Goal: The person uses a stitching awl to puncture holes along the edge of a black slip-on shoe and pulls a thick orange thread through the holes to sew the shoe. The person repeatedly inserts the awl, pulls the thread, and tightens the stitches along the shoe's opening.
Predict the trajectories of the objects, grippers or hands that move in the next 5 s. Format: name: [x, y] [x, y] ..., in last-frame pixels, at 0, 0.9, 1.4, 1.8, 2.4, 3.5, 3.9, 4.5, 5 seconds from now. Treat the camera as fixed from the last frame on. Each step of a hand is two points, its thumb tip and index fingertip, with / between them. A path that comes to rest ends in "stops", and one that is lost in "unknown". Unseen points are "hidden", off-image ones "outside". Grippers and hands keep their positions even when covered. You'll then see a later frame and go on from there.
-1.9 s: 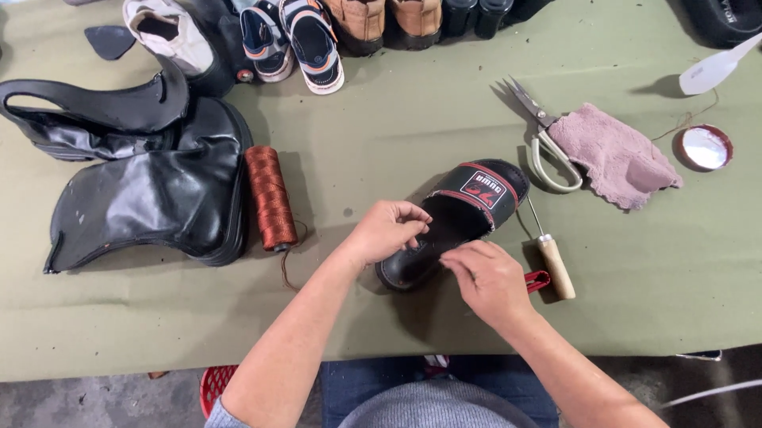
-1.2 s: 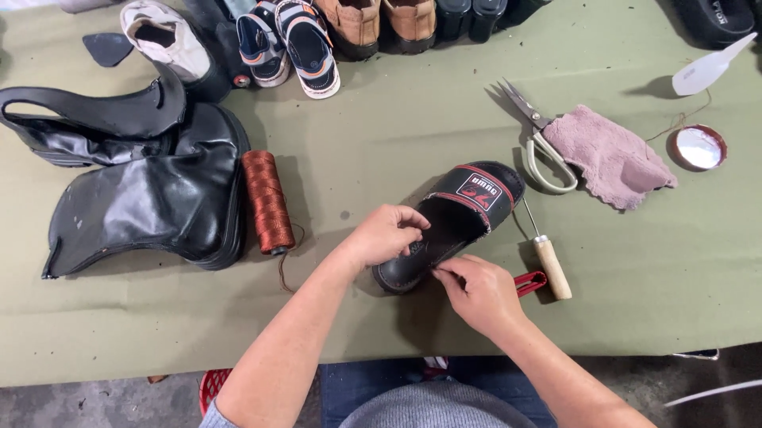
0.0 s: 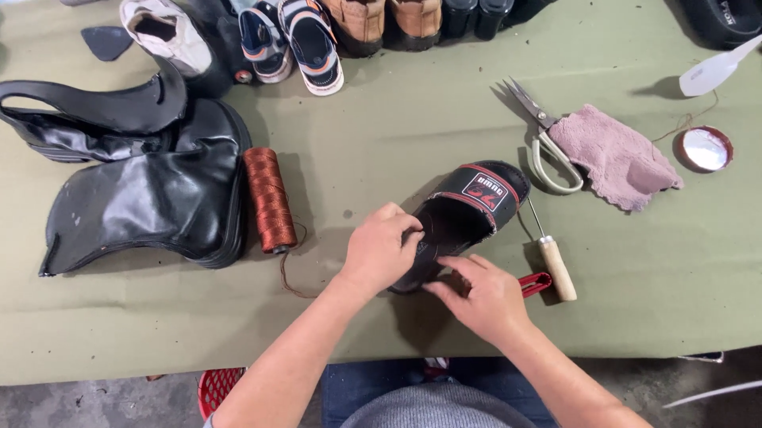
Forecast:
length of orange thread: [430, 247] [427, 238] [430, 244] [432, 246] [416, 229] [422, 227] [433, 222] [432, 222] [440, 253]
left hand: [415, 235]/[419, 232] [423, 222]/[425, 223] [425, 222]/[429, 218] [425, 226]/[429, 225] [411, 216]/[415, 215] [414, 221]/[417, 223] [422, 225]/[426, 225] [419, 205]/[424, 206] [427, 252]/[437, 243]
right hand: [436, 281]/[441, 260] [437, 282]/[428, 254] [435, 275]/[431, 269] [442, 266]/[439, 269] [430, 250]/[427, 253] [447, 246]/[440, 243] [457, 222]/[442, 226] [456, 238]/[450, 241] [447, 263]/[442, 262]

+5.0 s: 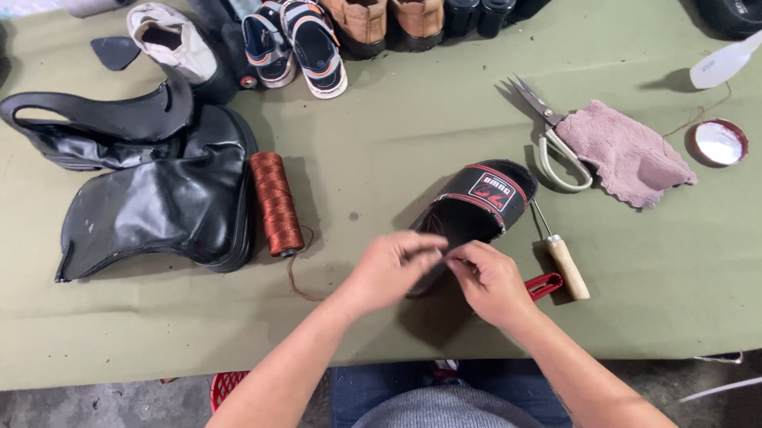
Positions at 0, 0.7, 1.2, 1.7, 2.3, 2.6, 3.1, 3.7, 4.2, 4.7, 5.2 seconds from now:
black slide sandal with red trim: [464, 225] [464, 225] [464, 225] [456, 229] [427, 247] [432, 247] [428, 241] [428, 240] [427, 239] [427, 234] [429, 234]
wooden-handled stitching awl: [561, 252] [561, 252] [561, 252] [561, 252] [584, 254] [461, 270] [442, 266] [446, 269] [435, 261] [427, 260] [426, 255]
length of orange thread: [445, 252] [440, 234] [431, 224] [384, 204] stops
left hand: [432, 252]/[442, 241] [420, 202]/[423, 200] [324, 156]/[328, 157] [427, 213]/[417, 206] [388, 251]/[391, 232] [402, 241]/[388, 243] [397, 243]/[390, 249] [395, 244]/[389, 251] [390, 253]/[391, 249] [389, 253]/[391, 246] [389, 250]/[391, 242]
right hand: [452, 261]/[448, 261] [456, 262]/[456, 268] [457, 261]/[453, 264] [561, 259]/[569, 247] [607, 264]/[580, 249] [471, 297]/[461, 252] [456, 284]/[440, 256] [454, 293]/[446, 267] [445, 266]/[434, 249] [435, 267]/[425, 245] [435, 261]/[424, 242]

